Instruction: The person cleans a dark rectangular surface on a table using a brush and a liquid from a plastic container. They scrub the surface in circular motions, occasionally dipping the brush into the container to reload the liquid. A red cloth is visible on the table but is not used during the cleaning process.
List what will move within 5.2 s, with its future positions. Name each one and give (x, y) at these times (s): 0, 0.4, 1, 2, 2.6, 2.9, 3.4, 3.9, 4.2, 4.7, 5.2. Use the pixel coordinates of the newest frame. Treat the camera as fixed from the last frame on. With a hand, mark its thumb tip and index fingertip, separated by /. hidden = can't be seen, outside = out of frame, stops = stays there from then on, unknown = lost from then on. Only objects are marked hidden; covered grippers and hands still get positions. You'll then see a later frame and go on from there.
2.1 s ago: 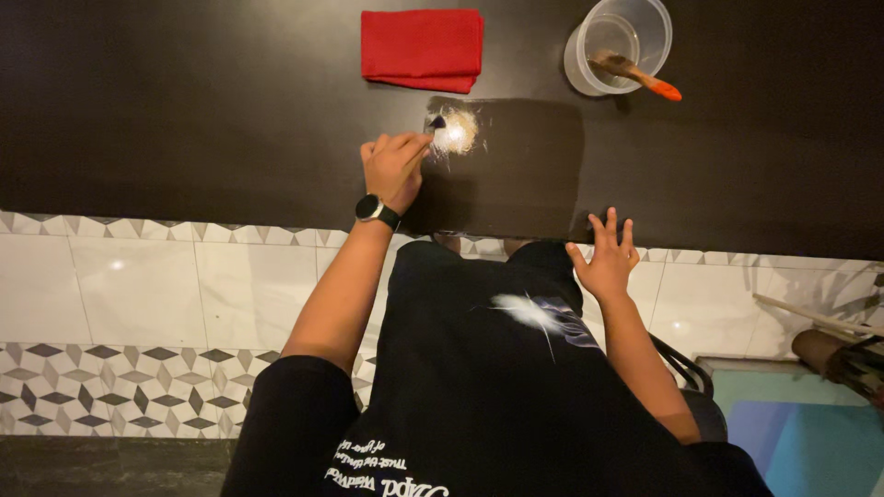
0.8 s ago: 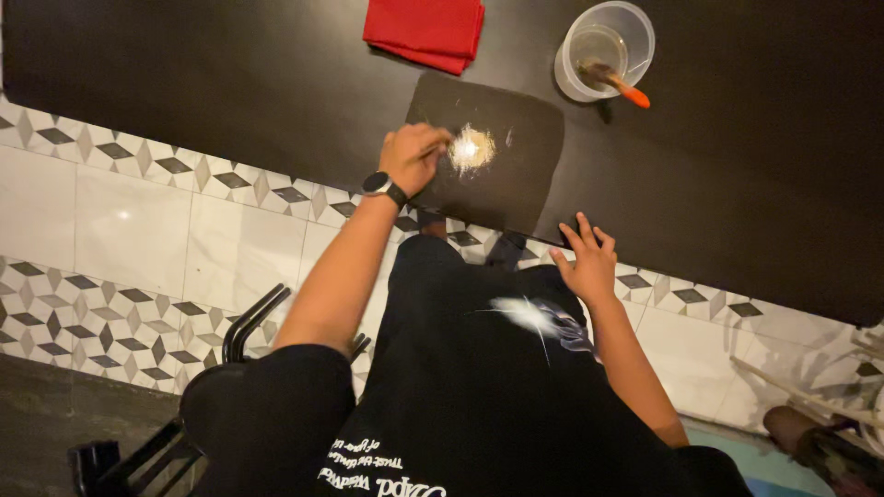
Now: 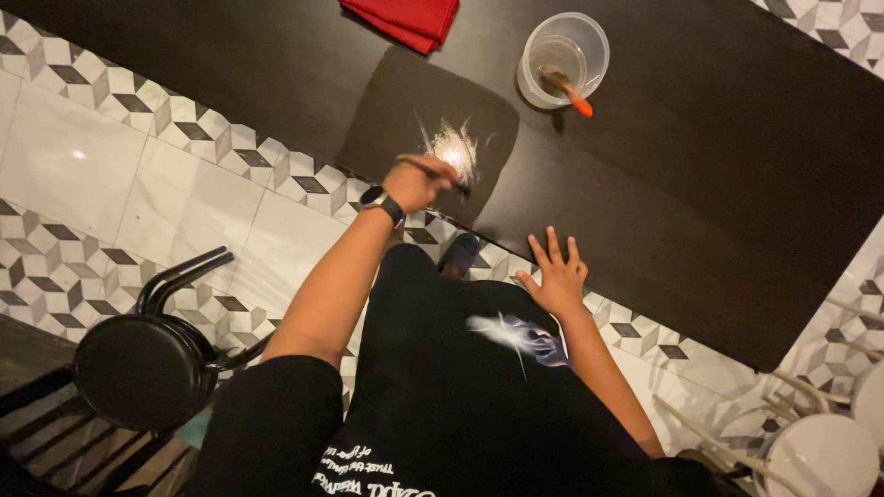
thin wooden brush with black bristles: (434, 173) (370, 141) (373, 170) (403, 132) (403, 115) (427, 134) (451, 156) (390, 153) (392, 170) (358, 125) (356, 146)
left hand: (444, 182)/(452, 174) (390, 147)/(397, 138) (389, 170)/(391, 162) (415, 133)/(422, 127) (407, 125)/(423, 116) (438, 143)/(445, 138) (460, 165)/(468, 164) (392, 165)/(401, 166) (394, 188)/(402, 189) (358, 131)/(371, 123) (358, 141)/(364, 125)
right hand: (518, 274)/(531, 238) (523, 274)/(532, 235) (523, 260)/(545, 203) (514, 264)/(549, 211) (502, 271)/(542, 222) (496, 269)/(534, 221) (489, 273)/(529, 226) stops

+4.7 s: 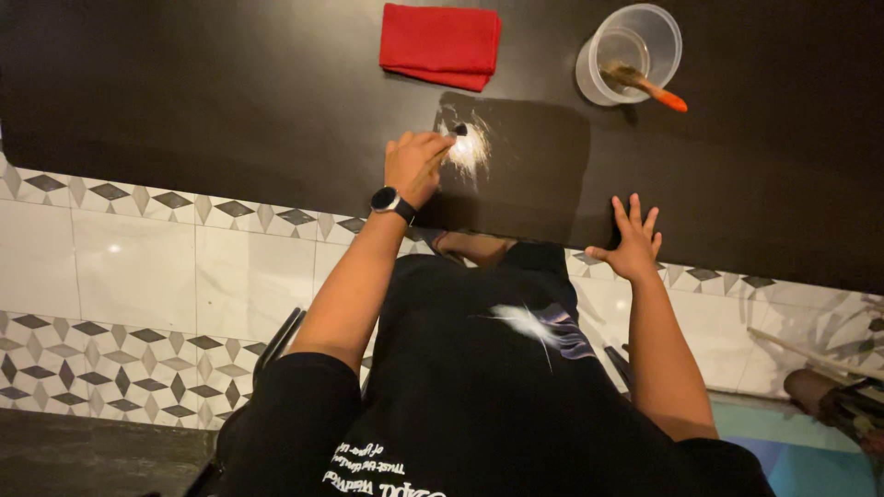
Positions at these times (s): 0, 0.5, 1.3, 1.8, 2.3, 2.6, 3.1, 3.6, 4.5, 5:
thin wooden brush with black bristles: (442, 152) (444, 173) (444, 156) (444, 156) (444, 168) (443, 165) (451, 156) (454, 179) (436, 168) (439, 173)
left hand: (443, 157)/(453, 147) (445, 167)/(447, 151) (449, 146)/(449, 129) (448, 145)/(447, 128) (446, 158)/(447, 144) (446, 155)/(446, 144) (455, 144)/(453, 129) (460, 169)/(462, 155) (441, 153)/(441, 141) (442, 162)/(443, 148)

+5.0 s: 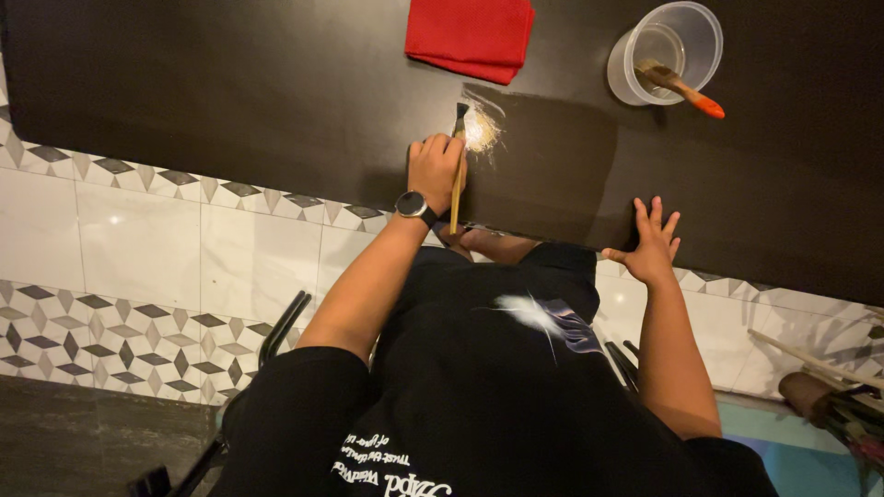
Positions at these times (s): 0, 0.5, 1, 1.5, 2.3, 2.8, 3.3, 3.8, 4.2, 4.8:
thin wooden brush with black bristles: (459, 167) (460, 190) (457, 224) (459, 191) (471, 160) (475, 178) (500, 183) (556, 182) (518, 186) (533, 70)
left hand: (462, 156)/(464, 142) (463, 173)/(464, 164) (459, 206)/(459, 198) (461, 170)/(458, 167) (470, 141)/(468, 132) (483, 161)/(486, 152) (505, 184)/(504, 181) (555, 192)/(560, 188) (519, 191)/(520, 182) (547, 59)/(538, 52)
right hand: (602, 257)/(638, 201) (603, 258)/(640, 200) (604, 258)/(641, 200) (602, 257)/(640, 200) (602, 258)/(638, 201) (602, 257)/(641, 200) (601, 263)/(637, 207) (599, 260)/(635, 205) (621, 241)/(631, 204) (643, 151)/(646, 139)

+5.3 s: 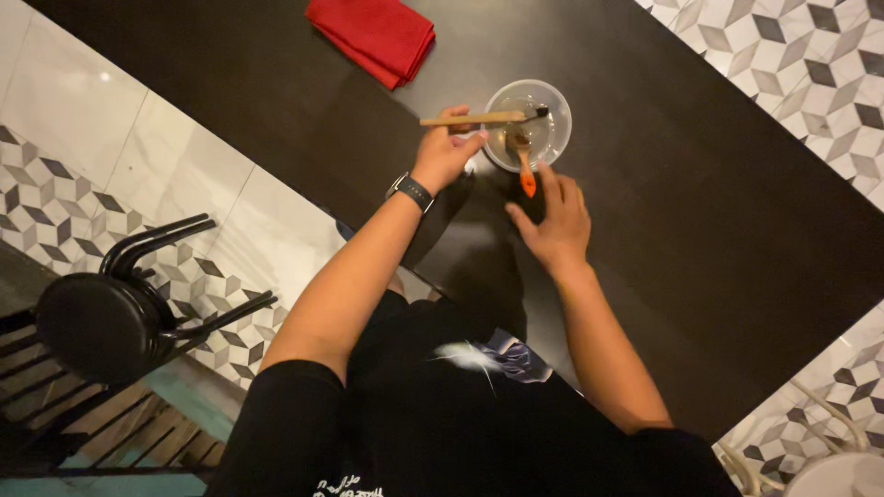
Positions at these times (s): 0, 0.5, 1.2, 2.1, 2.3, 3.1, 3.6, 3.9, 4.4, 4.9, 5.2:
wide paintbrush with orange-tipped handle: (524, 160) (532, 155) (530, 141) (521, 145) (519, 143) (514, 144) (526, 139) (538, 137) (511, 145) (520, 148) (554, 181)
left hand: (486, 135)/(467, 105) (493, 167)/(494, 96) (493, 168)/(495, 98) (494, 165)/(492, 97) (494, 165)/(494, 98) (494, 163)/(495, 96) (493, 160)/(496, 103) (495, 157)/(497, 89) (494, 154)/(495, 85) (494, 147)/(493, 76) (479, 149)/(462, 119)
right hand: (514, 207)/(542, 169) (560, 161)/(552, 161) (570, 138)/(557, 143) (538, 164)/(536, 151) (535, 158)/(532, 148) (525, 169)/(518, 166) (540, 147)/(542, 137) (559, 144)/(560, 138) (528, 148)/(526, 151) (545, 165)/(544, 166) (601, 208)/(579, 207)

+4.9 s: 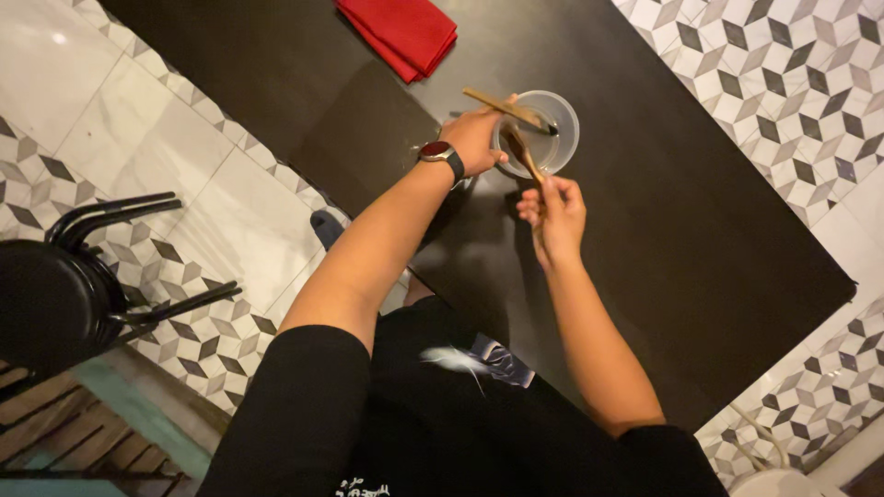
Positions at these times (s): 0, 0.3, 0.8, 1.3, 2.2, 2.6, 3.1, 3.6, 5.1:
wide paintbrush with orange-tipped handle: (530, 163) (559, 196) (539, 271) (458, 222) (356, 192) (366, 193) (381, 175) (405, 139) (386, 176)
left hand: (504, 160)/(513, 94) (490, 159)/(475, 129) (522, 272)/(536, 263) (464, 240)/(473, 215) (359, 199)/(364, 188) (367, 195)/(373, 189) (380, 178)/(386, 173) (407, 140)/(413, 132) (383, 184)/(388, 180)
right hand: (549, 182)/(547, 183) (597, 226)/(576, 223) (543, 264)/(538, 269) (523, 282)/(538, 267) (506, 316)/(532, 308) (508, 315)/(529, 306) stops

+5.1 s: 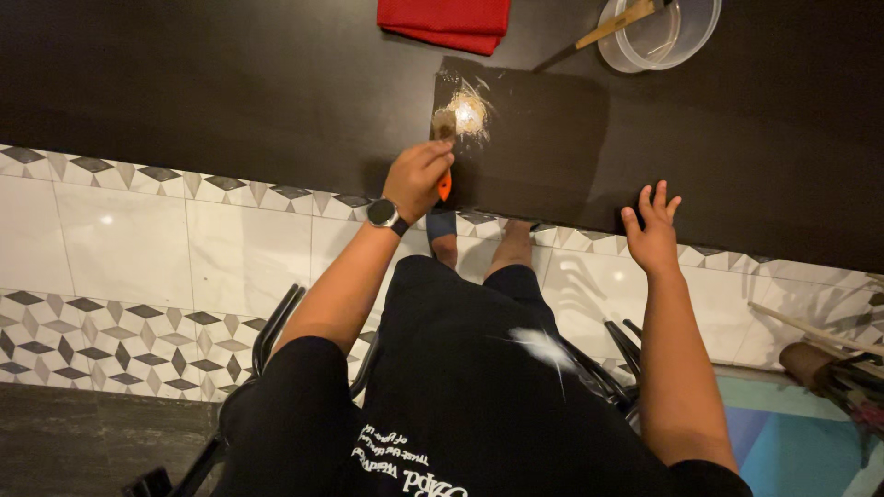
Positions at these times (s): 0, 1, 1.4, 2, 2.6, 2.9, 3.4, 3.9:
wide paintbrush with orange-tipped handle: (445, 155) (451, 107) (450, 104) (453, 210) (467, 116) (468, 137) (464, 192) (495, 153)
left hand: (446, 163)/(449, 157) (445, 126)/(455, 111) (446, 122)/(456, 108) (441, 223)/(454, 213) (464, 119)/(466, 108) (457, 149)/(473, 135) (466, 201)/(469, 195) (486, 155)/(497, 142)

